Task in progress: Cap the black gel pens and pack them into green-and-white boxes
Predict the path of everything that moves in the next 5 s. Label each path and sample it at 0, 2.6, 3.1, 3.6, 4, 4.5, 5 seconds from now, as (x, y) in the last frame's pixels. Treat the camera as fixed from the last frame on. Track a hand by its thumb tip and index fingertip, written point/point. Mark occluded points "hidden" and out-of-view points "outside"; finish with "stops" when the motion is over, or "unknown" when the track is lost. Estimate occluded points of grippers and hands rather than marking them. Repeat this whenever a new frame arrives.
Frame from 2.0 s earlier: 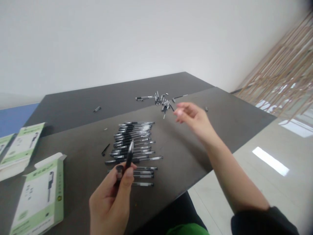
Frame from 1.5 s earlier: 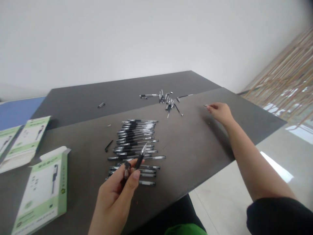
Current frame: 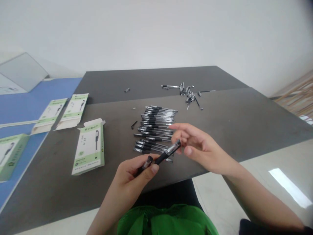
black ink refill: (198, 103) (198, 103) (197, 102) (193, 110) (166, 140) (160, 135) (171, 143)
silver cone pen tip: hidden hidden hidden hidden hidden (209, 107) (194, 112)
right hand: (176, 156)/(165, 140) (171, 97)/(169, 91) (195, 104)/(201, 107) (192, 114)/(193, 118) (200, 111)/(194, 107) (209, 108)/(206, 110) (192, 113)/(189, 109)

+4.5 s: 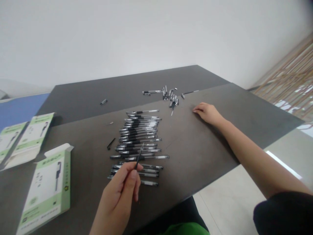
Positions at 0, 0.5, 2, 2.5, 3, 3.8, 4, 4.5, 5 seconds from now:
clear gel pen with black grip: (152, 91) (152, 91) (152, 91) (152, 93) (129, 137) (118, 211) (118, 210) (112, 212) (116, 199)
black ink refill: (139, 157) (150, 168) hidden hidden outside hidden hidden hidden hidden
silver cone pen tip: (195, 110) (168, 131) hidden hidden outside hidden hidden hidden (74, 198)
left hand: (135, 170)/(141, 170) (143, 179)/(152, 178) unknown
right hand: (195, 111)/(193, 113) (166, 132)/(162, 128) (170, 92)/(166, 95) (150, 93)/(151, 90) (131, 136)/(129, 137) (126, 211)/(119, 223) (128, 211)/(119, 222) (123, 214)/(114, 223) (125, 202)/(127, 199)

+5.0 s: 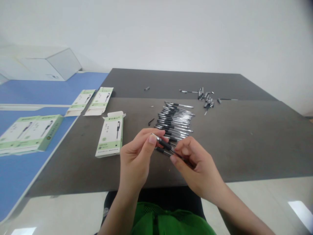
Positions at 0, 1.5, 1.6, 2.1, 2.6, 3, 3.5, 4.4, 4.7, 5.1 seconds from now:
clear gel pen with black grip: (171, 149) (169, 153) (168, 153) (166, 155) (164, 154) (162, 157) (162, 157) (159, 154) (160, 158) (151, 153)
silver cone pen tip: (154, 135) (153, 142) (152, 142) (150, 143) (149, 141) (149, 143) (148, 143) (145, 140) (146, 143) (139, 141)
left hand: (152, 136)/(164, 134) (152, 139)/(159, 137) (151, 140)/(159, 139) (150, 140)/(155, 138) (150, 138)/(156, 138) (151, 141)/(156, 139) (149, 140)/(154, 139) (147, 138)/(153, 138) (148, 142)/(155, 142) (151, 147)/(160, 147)
right hand: (172, 156)/(174, 154) (162, 156)/(170, 159) (166, 150)/(168, 166) (163, 155)/(165, 162) (157, 160)/(162, 157) (159, 153)/(157, 164) (158, 156)/(160, 160) (152, 160)/(162, 156) (158, 157)/(160, 164) (150, 158)/(148, 163)

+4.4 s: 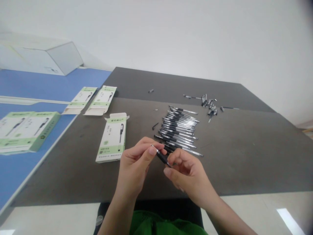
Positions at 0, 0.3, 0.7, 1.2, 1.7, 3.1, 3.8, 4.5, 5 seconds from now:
clear gel pen with black grip: (168, 164) (170, 169) (159, 161) (137, 151) (136, 150) (156, 129) (146, 111) stops
silver cone pen tip: (155, 149) (157, 153) (147, 148) (138, 134) (144, 134) hidden hidden hidden hidden
clear pen cap with black clip: (151, 91) (151, 91) (151, 91) (151, 91) (152, 106) (160, 110) (144, 105) stops
black ink refill: (194, 97) (194, 97) (194, 97) (194, 97) (194, 97) (194, 97) (194, 97) (188, 96) (194, 81)
clear pen cap with black clip: (188, 97) (188, 97) (188, 97) (188, 97) (188, 97) (188, 97) (188, 97) (192, 89) (194, 83)
left hand: (158, 146)/(164, 147) (160, 151)/(166, 152) (161, 157)/(169, 156) (139, 142)/(147, 155) (141, 145)/(145, 142) (150, 148)/(148, 134) (152, 167)/(158, 166) unknown
right hand: (163, 171)/(170, 166) (169, 167)/(168, 175) (159, 168)/(155, 173) (149, 90)/(148, 86) (152, 102)/(149, 103) (150, 118)/(154, 126) (147, 100)/(153, 104) (181, 100)/(182, 96) (190, 86)/(190, 87)

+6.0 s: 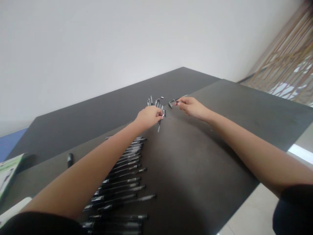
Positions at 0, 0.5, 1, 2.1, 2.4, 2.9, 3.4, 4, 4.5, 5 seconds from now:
black ink refill: (179, 102) (181, 104) (176, 108) (174, 117) (173, 118) (175, 116) (177, 115) (178, 114) (186, 101) (188, 100)
clear pen cap with black clip: (153, 102) (175, 106) (178, 109) (175, 117) (174, 118) (177, 116) (178, 114) (183, 113) (189, 101) (191, 101)
silver cone pen tip: hidden (164, 115) (153, 104) (163, 117) (162, 117) (163, 113) (164, 112) (165, 111) (176, 99) (177, 98)
left hand: (161, 118)/(161, 118) (167, 115)/(165, 115) (156, 108)/(155, 105) (168, 117)/(166, 115) (166, 120)/(164, 117) (165, 116)/(164, 114) (170, 115)/(163, 120) (169, 118)/(164, 123) (147, 104)/(145, 105) (149, 102)/(148, 103)
right hand: (175, 104)/(174, 106) (176, 109)/(175, 111) (169, 111)/(170, 115) (167, 119)/(165, 124) (167, 120)/(163, 123) (166, 119)/(166, 114) (167, 117)/(163, 111) (165, 113)/(164, 116) (176, 101)/(175, 103) (177, 99)/(176, 103)

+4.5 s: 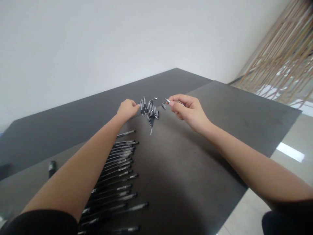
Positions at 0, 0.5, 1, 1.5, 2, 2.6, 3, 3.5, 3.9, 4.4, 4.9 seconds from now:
clear pen barrel with black grip: (141, 106) (138, 104) (131, 109) stops
left hand: (140, 106)/(137, 106) (142, 103)/(140, 104) outside/(37, 222) unknown

